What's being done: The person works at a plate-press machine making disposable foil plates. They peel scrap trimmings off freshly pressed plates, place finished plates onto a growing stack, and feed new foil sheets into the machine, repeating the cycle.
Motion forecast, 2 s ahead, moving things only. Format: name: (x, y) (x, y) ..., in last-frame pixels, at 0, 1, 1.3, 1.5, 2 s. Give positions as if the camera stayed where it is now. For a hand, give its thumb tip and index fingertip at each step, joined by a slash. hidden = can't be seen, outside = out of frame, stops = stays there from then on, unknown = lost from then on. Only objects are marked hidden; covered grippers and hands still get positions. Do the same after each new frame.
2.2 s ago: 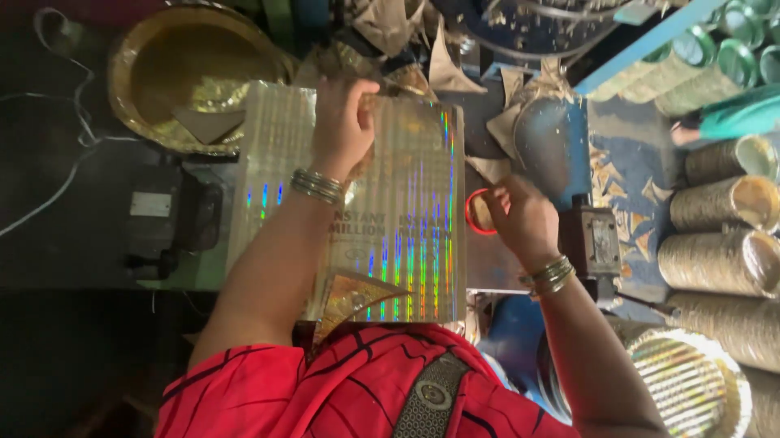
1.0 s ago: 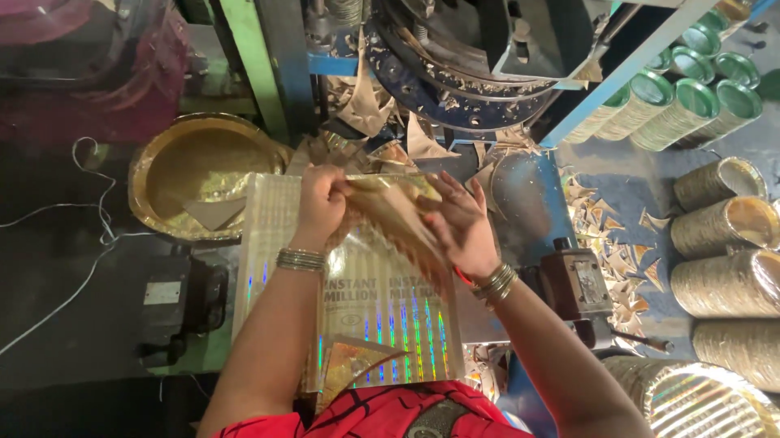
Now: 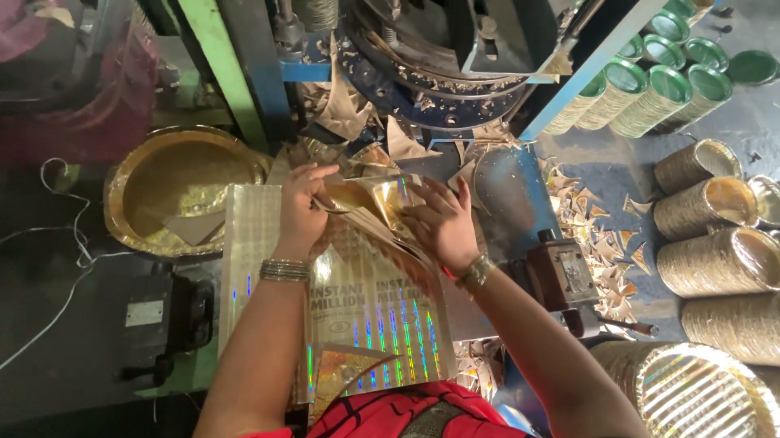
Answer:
press control lever: (628, 325) (628, 325) (616, 332) stops
left hand: (331, 197)/(325, 201) (329, 193)/(332, 173) (327, 193)/(330, 171) (330, 194)/(328, 172) (334, 204)/(336, 185)
right hand: (405, 222)/(409, 205) (637, 303)/(637, 292) (655, 326)/(643, 315) (658, 344)/(646, 335) (624, 274)/(621, 266)

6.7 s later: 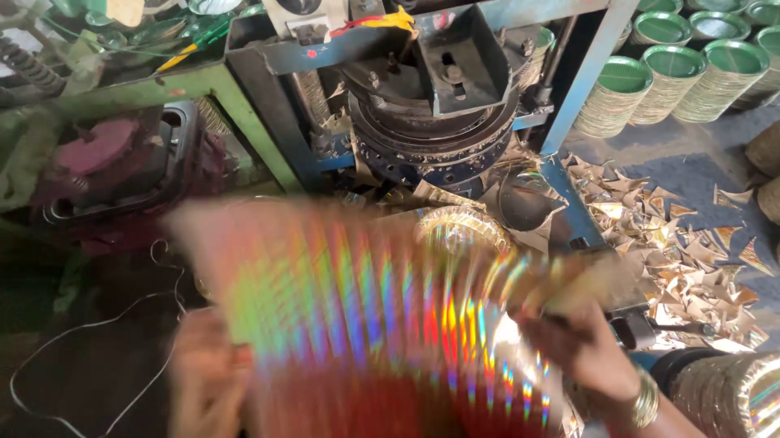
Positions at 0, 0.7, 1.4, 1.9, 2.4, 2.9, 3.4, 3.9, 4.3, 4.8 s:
holographic foil sheet: (390, 316) (447, 239) (441, 116) (440, 108) hidden hidden hidden hidden hidden hidden
round gold foil plate: (463, 237) (463, 237) (463, 237) (463, 237) (483, 269) (556, 271) (745, 188) outside outside outside
press control lever: (685, 327) (685, 327) (652, 331) (646, 325) (649, 330) hidden hidden hidden hidden hidden
foil scrap trimming: (536, 225) (536, 225) (536, 225) (536, 225) (536, 225) (523, 201) (563, 305) (547, 307) (580, 322) (578, 343)
left hand: (274, 383)/(280, 360) (346, 285)/(347, 287) (357, 109)/(342, 101) (337, 91)/(331, 92) (409, 223)/(395, 217) (497, 264)/(508, 239) (571, 285)/(554, 240) (641, 390)/(630, 402) (643, 423)/(613, 422) outside
right hand: (531, 337)/(515, 324) (538, 223)/(529, 212) (659, 301)/(650, 289) (671, 335)/(668, 325) (679, 336)/(672, 333) (619, 268)/(638, 232) outside outside outside outside

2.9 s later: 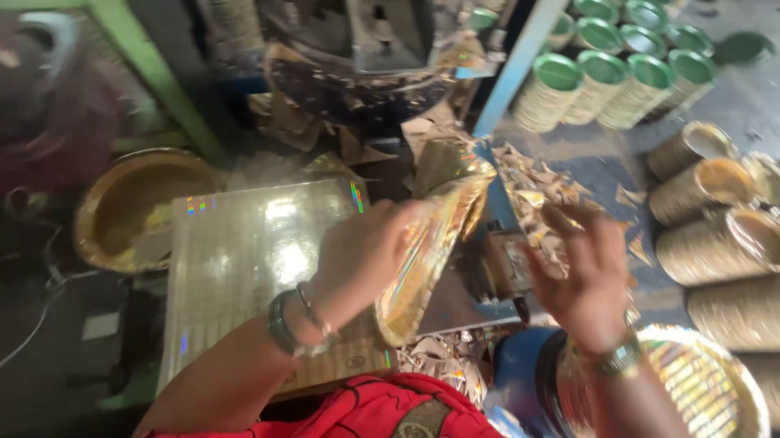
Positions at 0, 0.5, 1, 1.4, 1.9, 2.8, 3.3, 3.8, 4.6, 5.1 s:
holographic foil sheet: (271, 280) (271, 280) (271, 280) (271, 280) (271, 280) (271, 280) (271, 280) (271, 280) (271, 280) (304, 283)
round gold foil plate: (433, 249) (636, 164) (727, 276) (773, 338) (778, 365) outside (755, 435) (725, 429) (704, 377) (597, 352)
foil scrap trimming: (445, 164) (467, 276) (463, 274) (490, 289) (485, 311) (477, 305) (468, 313) (453, 300) (453, 300) hidden
left hand: (405, 233)/(418, 206) (461, 261)/(453, 211) (533, 355)/(523, 365) (529, 386)/(505, 385) (626, 408)/(627, 429) outside/(634, 418) (579, 434)/(606, 421) (593, 405)/(612, 411) unknown
right hand: (521, 241)/(540, 205) (695, 225)/(706, 206) (767, 334)/(771, 307) (764, 384)/outside outside outside outside (672, 402)/(703, 396) (626, 385)/(640, 373) (420, 266)/(427, 239)

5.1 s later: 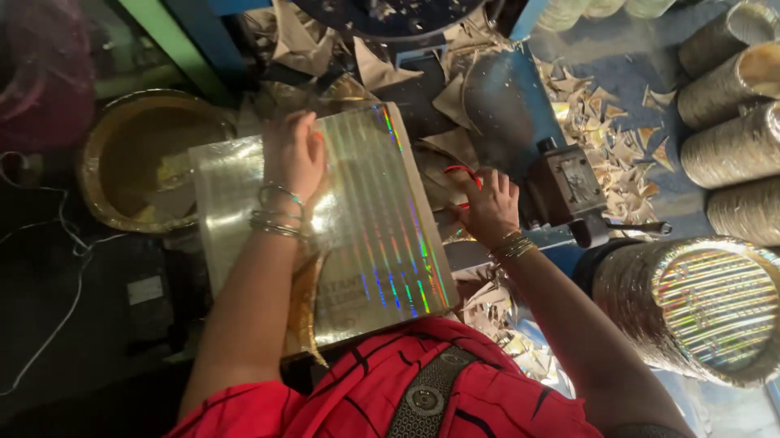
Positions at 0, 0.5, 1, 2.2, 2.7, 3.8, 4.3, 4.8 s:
holographic foil sheet: (335, 231) (341, 226) (350, 221) (360, 231) (359, 233) (297, 191) (272, 197) (244, 203)
press control lever: (640, 227) (640, 227) (640, 227) (640, 227) (640, 227) (634, 279) (672, 273) hidden
left hand: (315, 137)/(312, 114) (311, 136)/(310, 110) (293, 138)/(297, 105) (303, 138)/(301, 140) (300, 136)/(302, 124) (291, 124)/(293, 107) unknown
right hand: (457, 206)/(464, 177) (468, 221)/(476, 204) (387, 162)/(388, 125) (395, 148)/(392, 135) (393, 158)/(388, 149) (676, 252)/(672, 239) (678, 291)/(681, 277) (585, 168)/(618, 147)

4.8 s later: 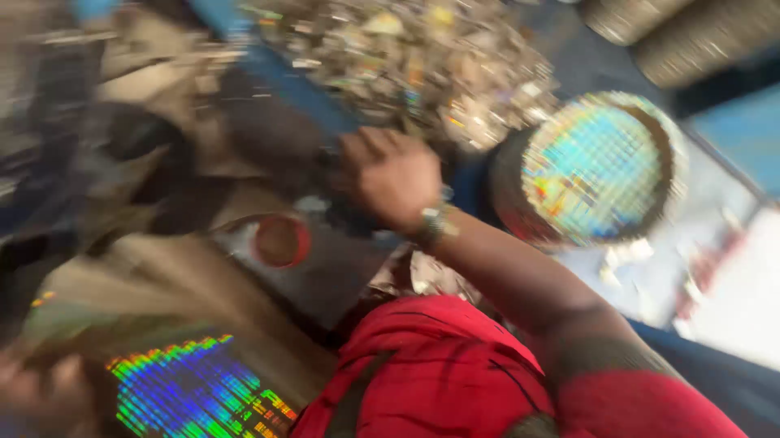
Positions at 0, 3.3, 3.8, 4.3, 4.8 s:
holographic foil sheet: (171, 371) hidden hidden outside (231, 344)
right hand: (343, 176)/(349, 138) outside outside (202, 363)/(192, 356) (247, 260)/(229, 249)

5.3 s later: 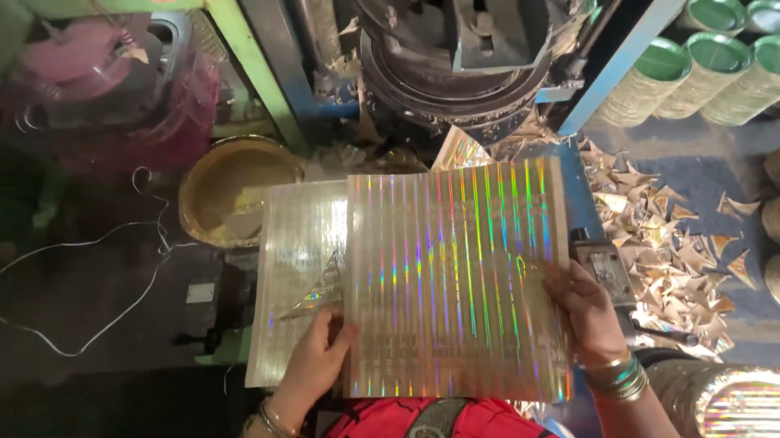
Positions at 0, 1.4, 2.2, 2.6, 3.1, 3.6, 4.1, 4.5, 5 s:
holographic foil sheet: (455, 282) (461, 93) hidden hidden hidden hidden hidden hidden hidden
round gold foil plate: (452, 244) (452, 244) (481, 263) (629, 324) (705, 432) outside outside outside outside
press control lever: (668, 336) (639, 348) (638, 354) hidden hidden hidden hidden hidden hidden
bunch of foil scrap trimmings: (463, 151) (463, 151) (502, 244) (716, 419) outside outside hidden hidden hidden
left hand: (354, 327)/(349, 317) (356, 53)/(355, 56) (428, 242)/(403, 232) (498, 323)/(503, 288) (560, 352)/(601, 344) outside outside outside outside
right hand: (549, 283)/(537, 264) (661, 362)/(658, 348) (664, 362)/(663, 351) (616, 321)/(671, 293) outside outside outside outside outside

